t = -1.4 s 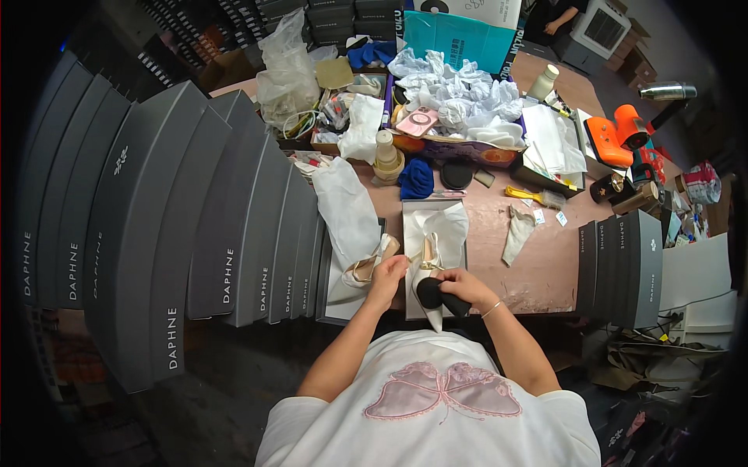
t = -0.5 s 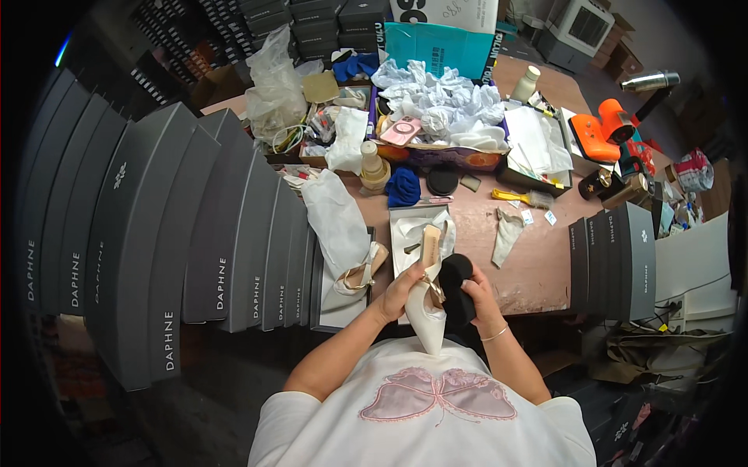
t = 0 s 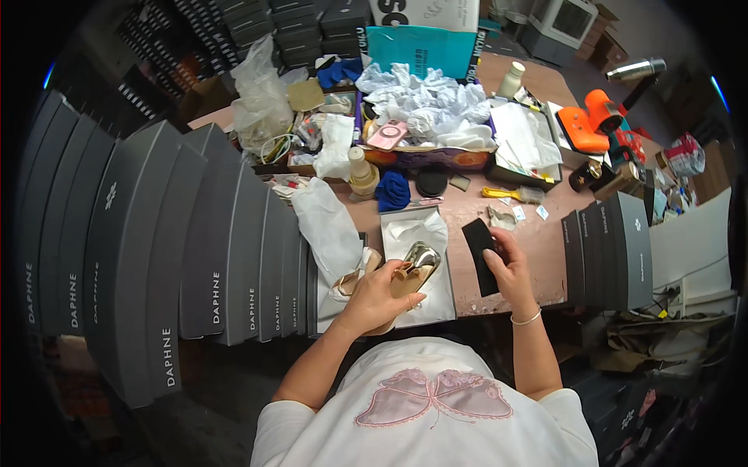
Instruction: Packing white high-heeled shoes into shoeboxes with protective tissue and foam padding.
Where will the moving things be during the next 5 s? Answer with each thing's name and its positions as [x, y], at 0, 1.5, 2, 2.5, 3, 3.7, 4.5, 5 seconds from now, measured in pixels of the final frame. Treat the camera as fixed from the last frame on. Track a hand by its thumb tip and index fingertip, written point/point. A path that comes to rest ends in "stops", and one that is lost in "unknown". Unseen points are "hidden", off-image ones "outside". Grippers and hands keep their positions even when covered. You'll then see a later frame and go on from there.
white high-heeled shoe: [409, 276] [499, 266] [456, 284] [438, 290] hidden hidden hidden hidden
white high-heeled shoe: [354, 276] [354, 276] [354, 276] [354, 276] [354, 276] [354, 281] [393, 261] [450, 255]
black oval sponge: [482, 257] [466, 214] stops
white tissue shoe bag: [409, 233] [440, 163] [430, 229] [385, 223] [462, 243] [503, 243] stops
white tissue shoe bag: [328, 229] [328, 229] [328, 229] [328, 229] [328, 229] [328, 229] [336, 245] [350, 222]
left hand: [421, 299]/[403, 264] [415, 188]/[417, 187] [439, 266]/[423, 275] [428, 277]/[430, 267] [471, 305]/[482, 293] [337, 297]/[328, 279] [316, 194]/[301, 184] [338, 253]/[334, 246]
right hand: [487, 254]/[489, 232] [518, 285]/[502, 265] [467, 312]/[459, 275] [448, 270]/[437, 265] [473, 266]/[462, 255] [446, 313]/[440, 299] [424, 298]/[420, 248] [461, 285]/[447, 268]

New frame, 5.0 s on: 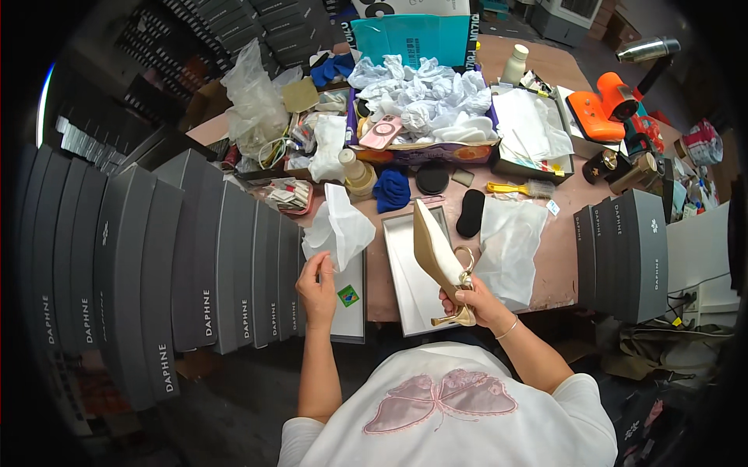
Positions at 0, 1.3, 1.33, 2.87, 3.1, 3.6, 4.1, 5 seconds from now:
white high-heeled shoe: [443, 263] [359, 315] [362, 316] hidden hidden hidden hidden hidden
white tissue shoe bag: [512, 248] [512, 248] [512, 248] [512, 248] [512, 248] [512, 248] [512, 248] [511, 273]
white tissue shoe bag: [338, 230] [320, 282] [319, 281] [466, 291] [499, 300] [424, 271] [413, 299] [397, 260]
white foam padding sheet: [414, 274] [414, 274] [414, 274] [414, 274] [421, 268] [383, 198] [414, 251] [416, 246]
left hand: [329, 261]/[326, 254] [331, 293]/[328, 283] [336, 294]/[331, 284] [427, 335]/[432, 312] [415, 284]/[435, 274] [388, 208]/[388, 197] [413, 284]/[414, 279] [485, 268]/[497, 275]
right hand: [455, 293]/[444, 273] [380, 297]/[371, 301] [384, 297]/[372, 304] [476, 306]/[470, 283] [498, 326]/[503, 303] [428, 301]/[437, 269] [423, 312]/[433, 286] [489, 297]/[481, 289]

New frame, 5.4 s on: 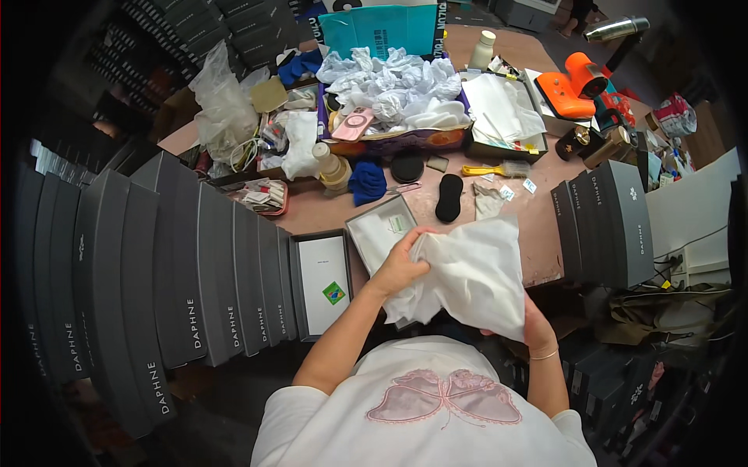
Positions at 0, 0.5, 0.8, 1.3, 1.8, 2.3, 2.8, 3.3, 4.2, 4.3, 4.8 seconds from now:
white tissue shoe bag: [471, 274] [386, 262] [384, 254] hidden hidden hidden hidden hidden hidden hidden hidden
gray DAPHNE shoebox lid: [324, 284] [322, 286] [331, 275] [392, 260] [621, 218] [641, 214] [660, 210] stops
gray shoebox base with white interior: hidden hidden hidden hidden hidden [164, 284] [170, 311] [193, 304] [310, 268] [336, 260] [336, 260]
gray DAPHNE shoebox lid: [93, 292] [93, 292] [93, 292] [93, 292] [93, 292] [93, 292] [94, 308] [363, 286] [381, 248] [355, 249] [308, 262]
left hand: [429, 261]/[431, 229] [349, 289]/[337, 281] [342, 309]/[342, 307] [378, 287]/[379, 285] [526, 318]/[539, 272] [450, 322]/[450, 295] [358, 368]/[345, 344] [329, 308]/[357, 292] [346, 271]/[344, 264] [321, 269]/[316, 257] [394, 273]/[394, 250]
right hand: [517, 314]/[496, 278] [417, 265]/[416, 240] [404, 270]/[405, 257] [407, 247]/[419, 242] [665, 239]/[648, 210] [638, 159]/[642, 117] [166, 382]/[148, 404] [428, 342]/[407, 324] [430, 255]/[425, 258] [384, 290]/[387, 280] [406, 247]/[404, 225]

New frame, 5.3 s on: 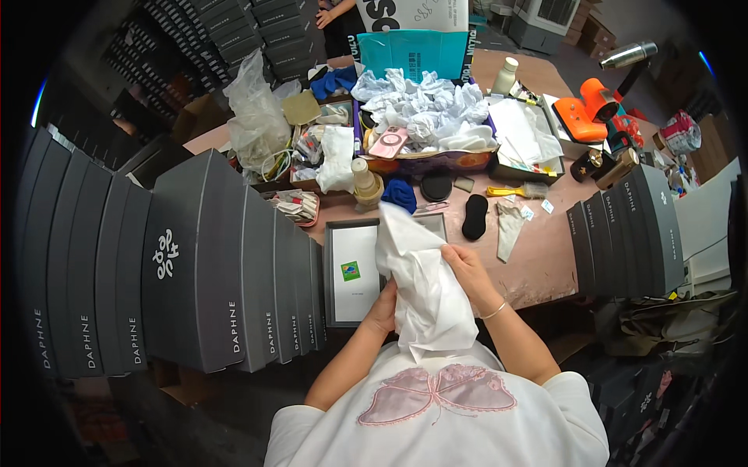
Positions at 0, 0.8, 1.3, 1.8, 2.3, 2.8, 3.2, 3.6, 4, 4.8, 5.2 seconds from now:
white tissue shoe bag: [424, 283] [397, 284] [401, 269] [332, 215] [330, 249] stops
white high-heeled shoe: hidden hidden hidden [423, 273] [409, 309] [397, 288] [389, 293] [389, 286] [399, 301] [403, 309] [393, 309]
crumpled paper stuffing wad: hidden hidden hidden hidden hidden hidden [392, 294] [431, 250] stops
left hand: [395, 273]/[421, 266] [367, 266]/[386, 259] [359, 247]/[371, 240] [358, 263]/[345, 262] [397, 287]/[426, 298] [411, 317]/[402, 293] [410, 322]/[399, 298] [413, 319]/[398, 294] [373, 266]/[380, 257] [381, 257]/[388, 251] [374, 259]/[375, 256]
right hand: [441, 249]/[432, 260] [435, 300]/[429, 274] [430, 318]/[436, 269] [475, 295]/[453, 277] [426, 305]/[414, 294] [398, 295]/[401, 284] [398, 307]/[389, 284] [385, 307]/[391, 292] [378, 303]/[388, 298] [401, 310]/[398, 303] [373, 284]/[379, 273]

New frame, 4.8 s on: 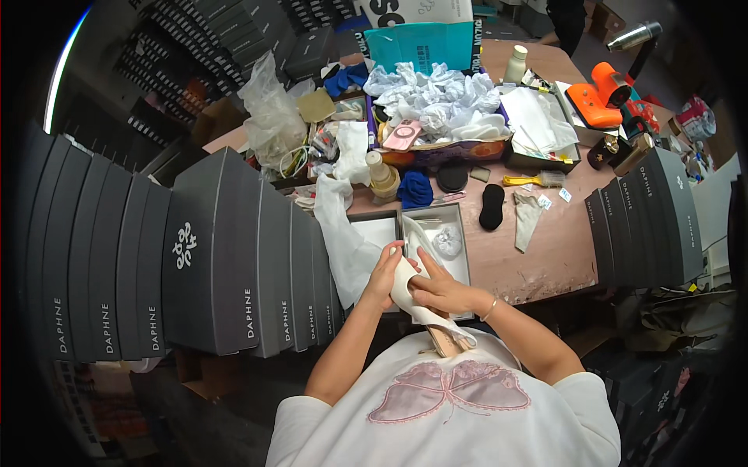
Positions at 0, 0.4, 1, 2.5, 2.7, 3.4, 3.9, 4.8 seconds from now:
white high-heeled shoe: [418, 299] [409, 300] [415, 302] [419, 286] [419, 300] [420, 300] [401, 305] [417, 292]
crumpled paper stuffing wad: [446, 242] [446, 242] [446, 242] [446, 242] [446, 242] [446, 242] [443, 233] [415, 288]
left hand: [396, 248]/[403, 242] [390, 250]/[391, 248] [396, 259]/[395, 250] [404, 223]/[417, 224] [398, 240]/[411, 241] [397, 258]/[397, 251] [404, 307]/[393, 284] [418, 311]/[401, 276]
right hand: [415, 299]/[414, 293] [389, 274]/[395, 264] [410, 296]/[407, 295] [419, 252]/[410, 246] [392, 269]/[403, 268] [420, 323]/[420, 315] [442, 241]/[440, 235] [422, 300]/[419, 287]

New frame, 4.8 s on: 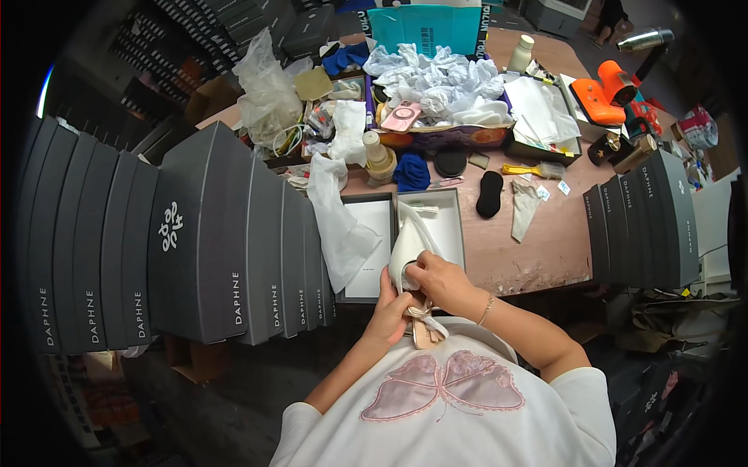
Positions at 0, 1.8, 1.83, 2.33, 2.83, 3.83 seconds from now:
white high-heeled shoe: [413, 278] [391, 256] [391, 257] [381, 255] [373, 252] [371, 254]
left hand: [413, 297]/[396, 261] [383, 263]/[420, 241] [383, 262]/[420, 240] [384, 251]/[400, 229] [371, 247]/[391, 227] [371, 252]/[388, 248]
right hand: [418, 286]/[416, 273] [417, 319]/[416, 306] [416, 320]/[415, 306] [404, 310]/[410, 301] [407, 325]/[402, 297] [410, 326]/[400, 273]

